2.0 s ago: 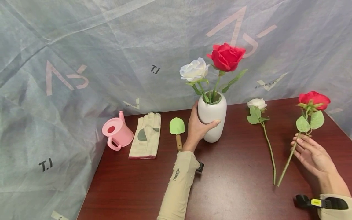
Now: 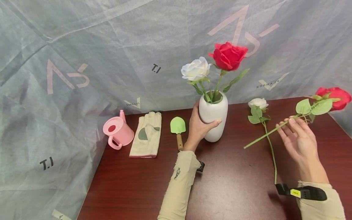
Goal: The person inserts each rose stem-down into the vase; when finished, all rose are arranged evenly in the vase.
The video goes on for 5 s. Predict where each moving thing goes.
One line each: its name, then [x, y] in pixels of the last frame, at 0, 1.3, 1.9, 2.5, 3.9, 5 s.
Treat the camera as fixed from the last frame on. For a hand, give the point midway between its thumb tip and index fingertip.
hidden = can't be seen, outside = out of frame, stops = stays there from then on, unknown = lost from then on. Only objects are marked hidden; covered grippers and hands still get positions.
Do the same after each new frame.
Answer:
red rose: [312, 109] [304, 94] [304, 94] [305, 93] [311, 90] [298, 73]
right hand: [293, 121] [281, 102] [274, 98] [272, 95] [281, 93] [259, 86]

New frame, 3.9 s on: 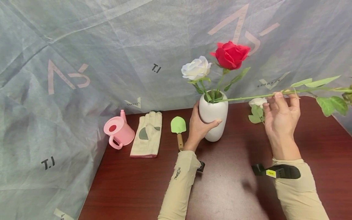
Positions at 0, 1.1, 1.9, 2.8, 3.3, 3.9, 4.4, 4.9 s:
red rose: [311, 90] [298, 72] [297, 72] [281, 72] [254, 74] [197, 79] [194, 85] [194, 85]
right hand: [281, 93] [259, 86] [247, 89] [232, 95] [220, 99] [210, 100] [213, 112] [244, 132]

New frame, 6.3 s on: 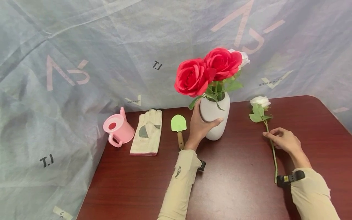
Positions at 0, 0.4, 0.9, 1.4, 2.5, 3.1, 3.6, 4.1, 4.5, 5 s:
white rose: [265, 122] [268, 121] [277, 122] [303, 125] [312, 122] [316, 115] [314, 108] [307, 96] [315, 93] [317, 93]
right hand: [269, 134] [270, 134] [275, 132] [297, 132] [307, 125] [312, 116] [306, 108] [285, 95] [284, 89] [286, 90]

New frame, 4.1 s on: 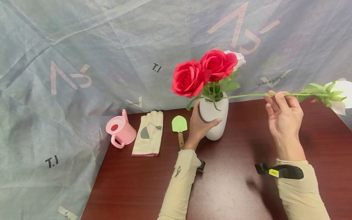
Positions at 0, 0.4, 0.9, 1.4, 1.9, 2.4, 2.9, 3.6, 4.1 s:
white rose: [303, 94] [309, 91] [311, 92] [305, 86] [295, 83] [290, 80] [275, 77] [264, 78] [253, 76]
right hand: [281, 94] [279, 88] [282, 89] [270, 88] [256, 88] [250, 87] [238, 91] [229, 95] [226, 98]

